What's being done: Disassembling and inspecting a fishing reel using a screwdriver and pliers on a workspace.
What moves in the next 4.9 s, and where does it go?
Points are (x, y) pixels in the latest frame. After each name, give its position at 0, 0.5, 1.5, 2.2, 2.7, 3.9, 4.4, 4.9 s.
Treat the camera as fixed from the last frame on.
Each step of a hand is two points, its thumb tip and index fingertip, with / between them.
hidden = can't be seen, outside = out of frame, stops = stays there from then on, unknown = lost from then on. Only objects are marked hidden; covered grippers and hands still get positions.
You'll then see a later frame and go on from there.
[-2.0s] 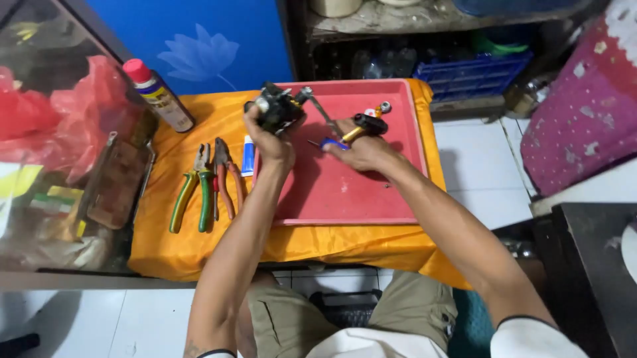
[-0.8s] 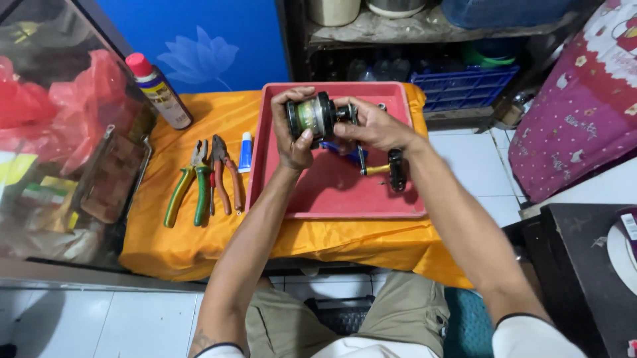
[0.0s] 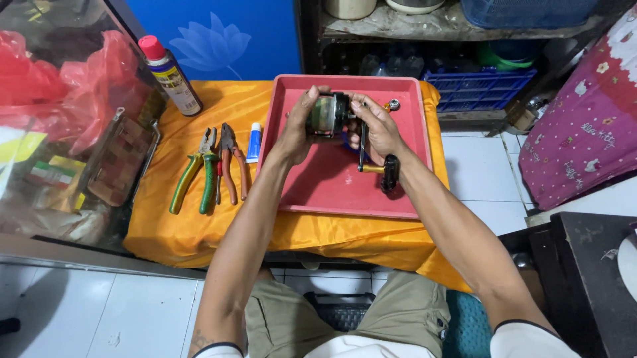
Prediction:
black fishing reel with gold crank handle: (328, 114) (333, 128) (327, 133) (336, 132) (336, 132) (334, 133) stops
left hand: (317, 86)/(331, 86) (328, 101)/(342, 109) (313, 106)/(335, 118) (320, 100)/(347, 113) (317, 99)/(354, 126) (315, 101)/(344, 134) (310, 102)/(346, 127) (310, 99)/(342, 126)
right hand: (351, 102)/(342, 96) (329, 156)/(326, 110) (358, 116)/(349, 111) (363, 121)/(354, 112) (363, 121)/(356, 113) (359, 128)/(360, 104) (343, 96)/(348, 66) (363, 104)/(363, 81)

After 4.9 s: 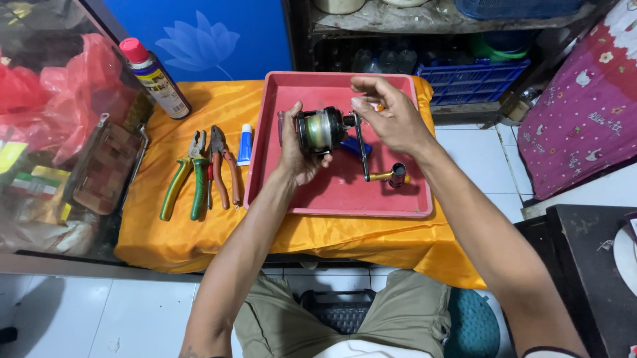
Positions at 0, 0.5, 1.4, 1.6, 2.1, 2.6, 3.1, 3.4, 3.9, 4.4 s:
black fishing reel with gold crank handle: (321, 130) (320, 131) (341, 124) (342, 124) (331, 121) (318, 115) (314, 114) (317, 117) (324, 125) (325, 126)
left hand: (299, 100)/(333, 127) (299, 102)/(332, 126) (358, 149)/(327, 84) (358, 152)/(327, 83) (352, 150)/(330, 110) (343, 144)/(323, 116) (333, 133)/(312, 102) (339, 141)/(320, 99) (331, 141)/(323, 99) (318, 131)/(326, 98)
right hand: (354, 103)/(353, 80) (358, 122)/(353, 109) (372, 118)/(367, 113) (373, 119)/(367, 112) (377, 127)/(366, 103) (342, 133)/(350, 102) (328, 138)/(335, 99) (343, 126)/(339, 97) (339, 144)/(342, 103) (339, 145)/(342, 103)

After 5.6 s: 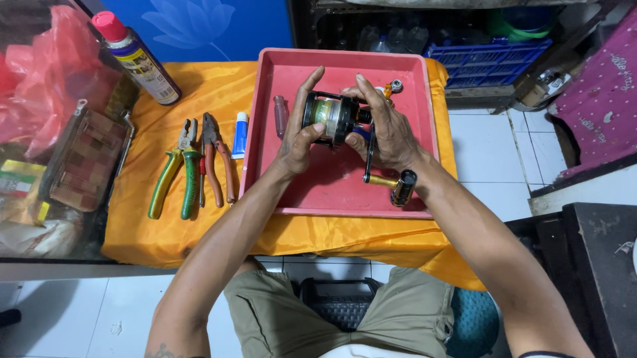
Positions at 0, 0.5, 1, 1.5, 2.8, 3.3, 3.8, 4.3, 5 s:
black fishing reel with gold crank handle: (329, 118) (330, 117) (331, 118) (330, 119) (344, 115) (340, 117) stops
left hand: (322, 125)/(322, 72) (329, 126)/(322, 68) (327, 112)/(323, 70) (333, 128)/(328, 70) (331, 103)/(316, 65) (309, 108)/(309, 75) (305, 102)/(313, 73) (305, 102)/(310, 76) (328, 118)/(315, 75)
right hand: (347, 137)/(361, 81) (345, 137)/(359, 78) (345, 135)/(356, 79) (341, 141)/(350, 82) (367, 101)/(349, 87) (361, 105)/(346, 94) stops

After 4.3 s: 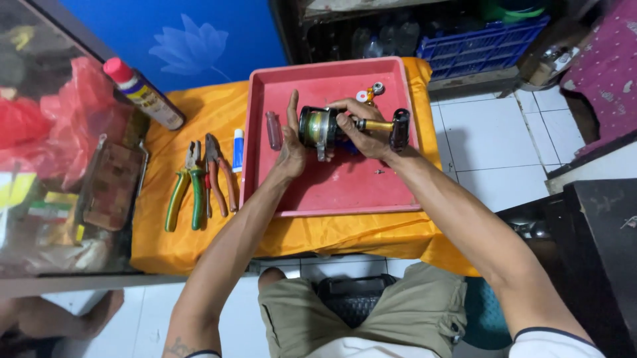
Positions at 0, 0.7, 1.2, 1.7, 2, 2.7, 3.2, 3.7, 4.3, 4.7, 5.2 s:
left hand: (287, 115)/(294, 89) (308, 127)/(298, 88) (316, 129)/(306, 92) (319, 118)/(308, 88) (331, 150)/(312, 91) (326, 148)/(310, 116) (321, 144)/(311, 115) (308, 130)/(316, 103) (313, 120)/(315, 118) (307, 121)/(305, 116) (314, 118)/(310, 115)
right hand: (336, 114)/(325, 103) (337, 113)/(327, 105) (337, 114)/(327, 108) (334, 119)/(323, 108) (335, 117)/(324, 105) (321, 146)/(326, 104) (322, 152)/(327, 97) (339, 130)/(339, 88) (323, 134)/(338, 85) (317, 142)/(365, 62) (343, 112)/(365, 63)

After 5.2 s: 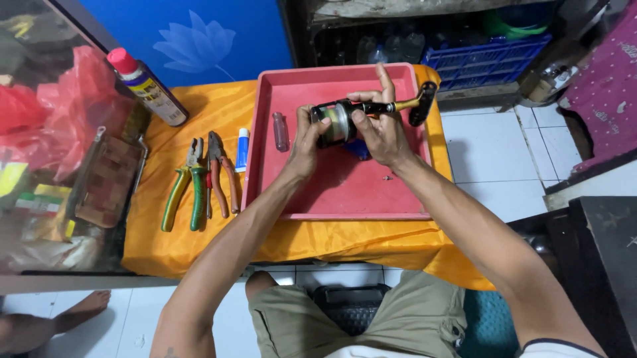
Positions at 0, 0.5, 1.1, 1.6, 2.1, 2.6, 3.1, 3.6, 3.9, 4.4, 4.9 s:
black fishing reel with gold crank handle: (334, 122) (333, 112) (317, 109) (325, 118) (310, 111) (316, 114) (315, 113) (307, 108) (319, 114) stops
left hand: (324, 120)/(319, 117) (311, 98)/(338, 100) (296, 94)/(319, 99) (304, 108)/(328, 97) (284, 102)/(313, 91) (298, 95)/(311, 95) (295, 103)/(314, 96) (282, 101)/(306, 91) (295, 105)/(319, 94) stops
right hand: (356, 114)/(379, 67) (368, 109)/(382, 64) (350, 107)/(361, 76) (366, 67)/(361, 87) (362, 105)/(359, 121) (406, 162)/(399, 152) (412, 174)/(401, 161) (410, 182)/(401, 168) (417, 132)/(412, 127) (375, 103)/(376, 96) (373, 107)/(375, 99)

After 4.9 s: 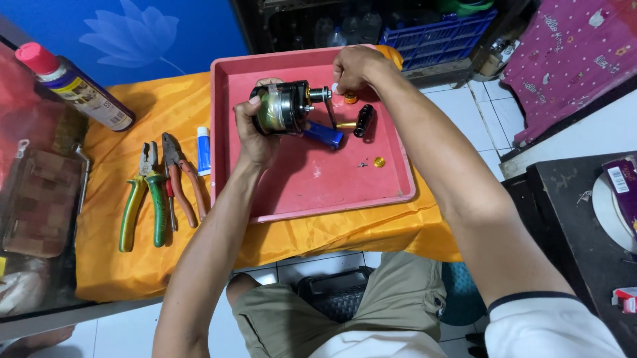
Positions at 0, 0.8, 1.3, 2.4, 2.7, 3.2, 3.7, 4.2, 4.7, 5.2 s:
black fishing reel with gold crank handle: (282, 107) (283, 109) (282, 107) (270, 105) (261, 103) (262, 104) (260, 104) (263, 106) (259, 103) (242, 95)
small white washer: (335, 87) (336, 89) (345, 67) (281, 103) (272, 100) (271, 102) (270, 104) (274, 105) (275, 100) (255, 86)
left hand: (254, 100)/(278, 84) (260, 101)/(279, 87) (254, 98)/(277, 83) (237, 93)/(266, 93) (221, 96)/(257, 94) (225, 95)/(251, 95) (222, 93)/(244, 102) (222, 93)/(249, 98) (220, 95)/(247, 100) (199, 97)/(236, 96)
right hand: (339, 92)/(340, 84) (336, 97)/(340, 83) (350, 65)/(343, 69) (298, 111)/(286, 103) (293, 123)/(288, 97) (281, 137)/(269, 106) (281, 135)/(272, 109) (289, 135)/(279, 112) (309, 132)/(303, 117) (391, 142)/(387, 135)

